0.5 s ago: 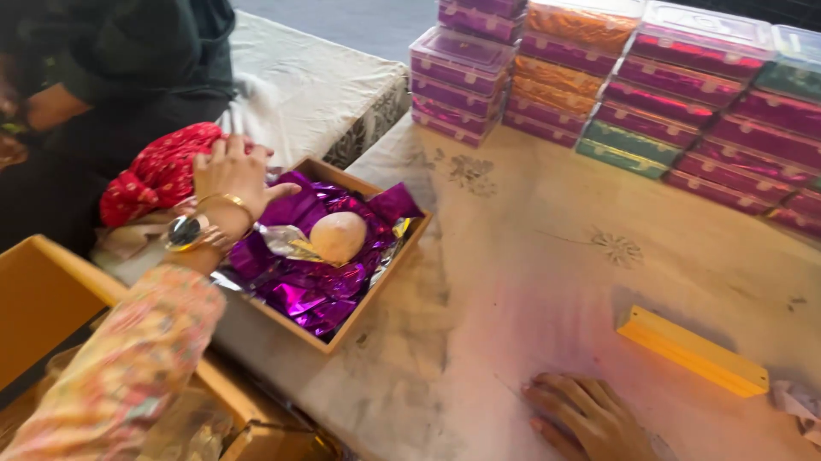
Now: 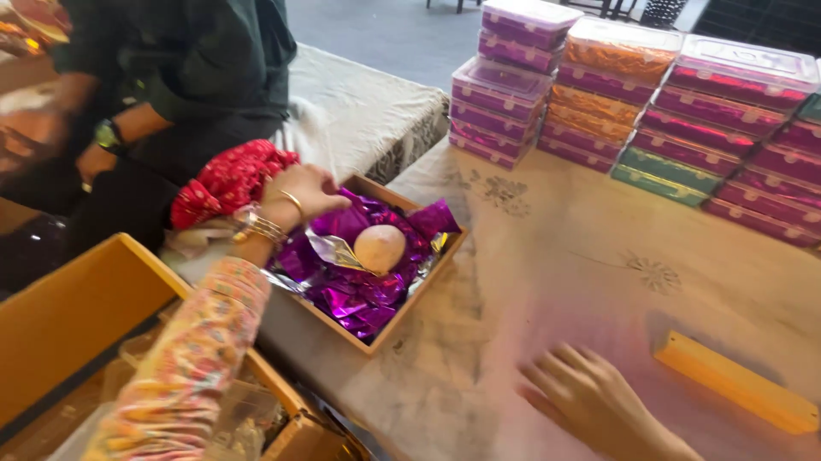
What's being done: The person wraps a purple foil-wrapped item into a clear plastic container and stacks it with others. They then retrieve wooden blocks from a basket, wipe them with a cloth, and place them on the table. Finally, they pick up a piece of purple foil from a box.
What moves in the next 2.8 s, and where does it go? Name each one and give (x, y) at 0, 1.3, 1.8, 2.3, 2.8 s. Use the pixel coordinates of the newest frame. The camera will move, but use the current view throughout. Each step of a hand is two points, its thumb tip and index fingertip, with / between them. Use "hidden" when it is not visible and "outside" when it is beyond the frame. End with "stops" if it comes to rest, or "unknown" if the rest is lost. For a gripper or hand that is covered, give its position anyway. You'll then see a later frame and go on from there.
purple foil sheet: (333, 223) (335, 167) (407, 166) (658, 311) (703, 397)
left hand: (347, 204)/(330, 193) (318, 135)/(295, 118) (431, 154)/(402, 114) (724, 324)/(736, 271) (753, 405)/(753, 356)
right hand: (524, 391)/(526, 371) (349, 270)/(368, 221) (404, 248)/(414, 227) (663, 391)/(724, 346) (742, 426)/(747, 408)

